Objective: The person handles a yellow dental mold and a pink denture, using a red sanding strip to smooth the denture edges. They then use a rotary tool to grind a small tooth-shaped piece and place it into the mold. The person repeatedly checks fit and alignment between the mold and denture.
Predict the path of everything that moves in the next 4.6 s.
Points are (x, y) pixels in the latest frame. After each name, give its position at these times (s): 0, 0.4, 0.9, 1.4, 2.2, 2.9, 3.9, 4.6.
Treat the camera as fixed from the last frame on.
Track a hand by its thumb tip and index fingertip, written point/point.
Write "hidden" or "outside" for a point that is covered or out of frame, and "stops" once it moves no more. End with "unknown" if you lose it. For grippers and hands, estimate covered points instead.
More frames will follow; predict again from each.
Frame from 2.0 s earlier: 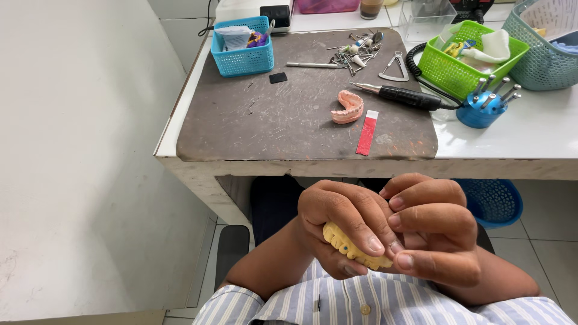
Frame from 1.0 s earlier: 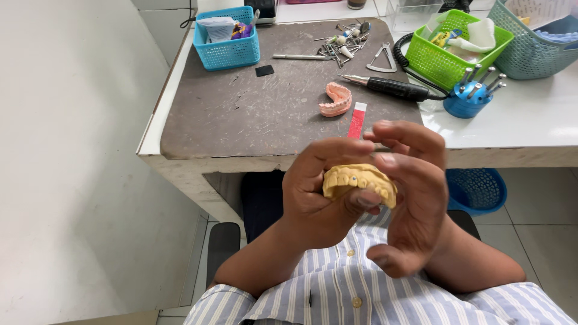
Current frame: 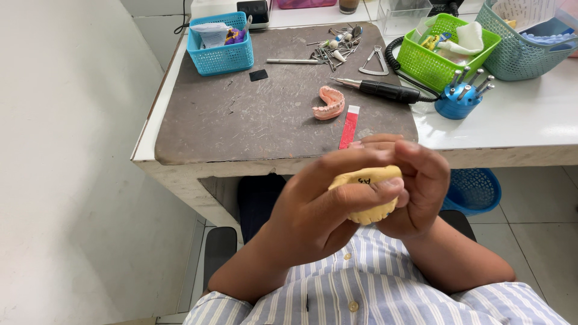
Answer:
yellow dental mold: (368, 191) (374, 203) (376, 200) (370, 201) (338, 178) (352, 172) (351, 146) (271, 108)
small tooth-shaped crown: hidden hidden hidden hidden hidden (366, 170) (369, 132) (383, 108)
left hand: (379, 205)/(386, 190) (385, 201)/(398, 179) (385, 196)/(398, 172) (383, 208)/(382, 187) (324, 183)/(339, 154) (347, 177)/(354, 156) (352, 157)/(354, 131) (256, 97)/(263, 98)
right hand: (380, 203)/(403, 145) (351, 212)/(390, 154) (352, 210)/(386, 151) (389, 229)/(407, 168) (336, 242)/(366, 187) (374, 204)/(405, 166) (358, 146)/(374, 133) (380, 115)/(382, 103)

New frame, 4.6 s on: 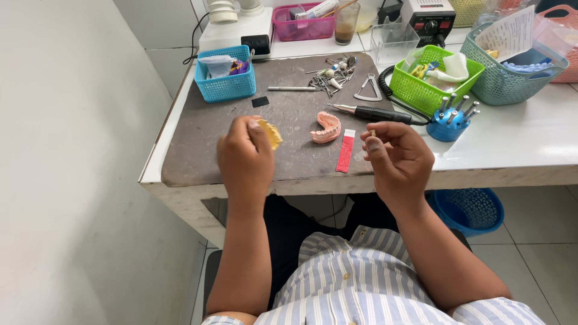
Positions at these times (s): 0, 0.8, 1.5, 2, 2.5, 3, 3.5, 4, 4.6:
yellow dental mold: (269, 135) (263, 139) (263, 139) (312, 136) (320, 140) (320, 140) (321, 141) (322, 146) (325, 149)
small tooth-shaped crown: (373, 134) (343, 142) (349, 131) (335, 138) (330, 143) (330, 140) (331, 138) (331, 139) hidden
left hand: (255, 124)/(262, 124) (344, 145)/(342, 138) (258, 128)/(243, 115) (307, 140)/(301, 129) (324, 144)/(320, 125) (324, 144)/(322, 128) (325, 144)/(322, 127) (331, 148)/(322, 134) (328, 157)/(323, 136)
right hand: (370, 140)/(372, 129) (347, 142)/(351, 134) (346, 135)/(348, 124) (337, 148)/(339, 136) (332, 150)/(332, 137) (332, 145)/(333, 135) (332, 144)/(334, 133) (333, 148)/(334, 138) (337, 153)/(339, 144)

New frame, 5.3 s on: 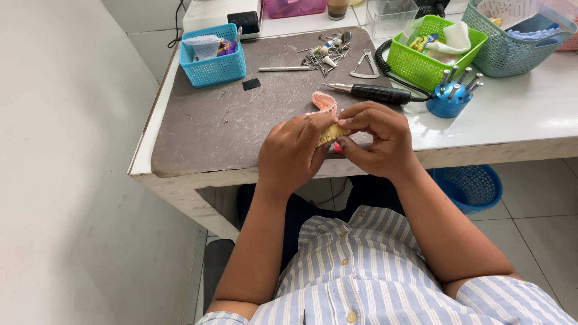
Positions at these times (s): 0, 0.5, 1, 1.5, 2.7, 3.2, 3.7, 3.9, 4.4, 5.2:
yellow dental mold: (332, 135) (334, 130) (318, 110) (284, 99) (324, 154) (314, 144) (311, 145) stops
red strip with white tip: (338, 147) (338, 147) (338, 147) (343, 132) (349, 159) (354, 137) (353, 127) (352, 127) (351, 123) (347, 127)
left hand: (329, 141)/(331, 117) (337, 130)/(331, 114) (307, 128)/(313, 92) (275, 112)/(280, 89) (322, 187)/(329, 113) (307, 169)/(315, 120) (299, 172)/(317, 110) (297, 169)/(317, 112) (298, 172)/(317, 115) (300, 177)/(314, 122)
right hand: (340, 139)/(344, 125) (342, 132)/(343, 116) (363, 103)/(349, 88) (351, 117)/(348, 106) (344, 128)/(340, 107) (350, 147)/(353, 114) (339, 137)/(343, 128) (342, 136)/(346, 128) (340, 134)/(342, 124) (335, 139)/(336, 129)

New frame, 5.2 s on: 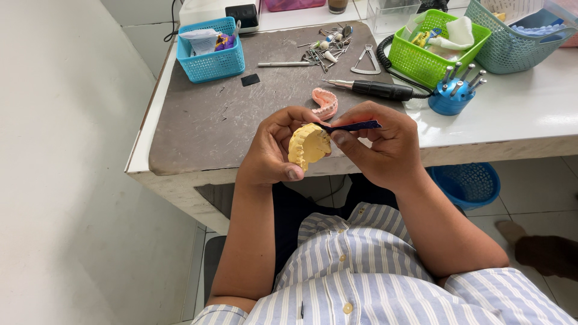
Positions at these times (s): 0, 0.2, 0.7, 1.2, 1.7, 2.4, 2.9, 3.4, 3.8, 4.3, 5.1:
yellow dental mold: (309, 145) (308, 145) (287, 136) (285, 129) (285, 131) (289, 131) (291, 137) (298, 134) (301, 144) (306, 144) (310, 144)
pink denture: (325, 103) (325, 103) (325, 103) (328, 95) (358, 106) (355, 81) (347, 92) (321, 143) (314, 156) stops
red strip with white tip: (350, 126) (325, 127) (323, 121) (316, 106) (319, 116) (323, 117) (325, 128) (317, 142) (315, 120) (332, 117) (342, 115)
left hand: (300, 175)/(315, 119) (297, 176)/(314, 119) (268, 164)/(295, 110) (259, 154)/(293, 103) (259, 157)/(293, 106) (270, 155)/(296, 106) (271, 162)/(298, 112) (291, 165)/(301, 107) (306, 178)/(302, 112) (310, 181)/(300, 112) (312, 182)/(303, 126)
right hand: (336, 137)/(337, 127) (334, 146)/(336, 129) (340, 116)/(349, 82) (316, 120)/(343, 93) (351, 124)/(377, 101) (367, 90)/(353, 66) (373, 109)/(343, 70) (330, 178)/(339, 105) (317, 187)/(336, 123) (316, 184)/(337, 133) (318, 182)/(340, 134)

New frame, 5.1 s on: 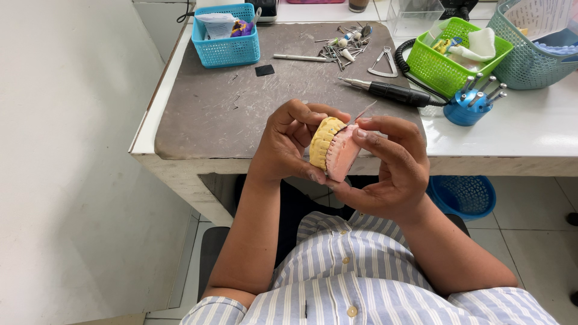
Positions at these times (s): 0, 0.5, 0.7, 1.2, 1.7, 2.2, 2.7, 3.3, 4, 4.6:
yellow dental mold: (324, 142) (326, 140) (328, 135) (334, 111) (326, 121) (329, 121) (330, 116) (320, 103) (306, 101) (334, 162)
pink denture: (342, 153) (345, 151) (345, 149) (343, 131) (330, 140) (334, 139) (335, 136) (330, 119) (315, 122) (333, 187)
red strip with white tip: (360, 115) (359, 112) (363, 110) (372, 103) (361, 134) (354, 126) (359, 125) (352, 95) (329, 105) (348, 193)
left hand: (323, 180)/(319, 122) (323, 178)/(321, 122) (321, 171)/(323, 120) (362, 141)/(335, 94) (329, 153)/(341, 108) (353, 153)/(341, 105) (356, 151)/(338, 105) (350, 117)/(327, 86) (324, 129)/(316, 88) (344, 206)/(344, 144)
right hand: (329, 181)/(358, 134) (331, 178)/(360, 131) (328, 173)/(363, 126) (338, 146)/(369, 115) (338, 153)/(350, 113) (340, 152)/(352, 125) (347, 150)/(360, 133) (324, 137)/(354, 114) (349, 143)/(364, 117) (347, 191)/(354, 144)

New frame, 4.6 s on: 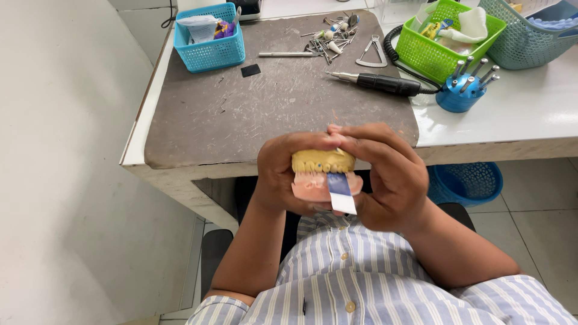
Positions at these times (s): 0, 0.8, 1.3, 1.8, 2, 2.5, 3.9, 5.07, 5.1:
yellow dental mold: (322, 161) (311, 107) (315, 106) (317, 100) (297, 99) (280, 93) (309, 105) (253, 107) (253, 107)
pink denture: (321, 187) (329, 127) (333, 126) (337, 118) (318, 101) (323, 88) (318, 90) stops
red strip with white tip: (340, 190) (348, 94) (353, 90) (347, 87) (319, 67) (298, 137) stops
small tooth-shaped crown: (327, 168) hidden hidden hidden hidden hidden hidden (325, 95) (324, 94)
left hand: (336, 204)/(332, 140) (298, 126)/(314, 95) (303, 125)/(311, 92) (312, 116)/(314, 89) (290, 95)/(292, 71) (257, 83)/(271, 75) (323, 105)/(310, 88) (265, 91)/(256, 81) (277, 89)/(268, 81)
right hand: (336, 190)/(340, 140) (321, 155)/(350, 120) (323, 156)/(351, 118) (328, 148)/(353, 111) (317, 127)/(339, 73) (321, 98)/(326, 71) (314, 102)/(322, 95) (327, 98)/(328, 87) (327, 97)/(328, 86)

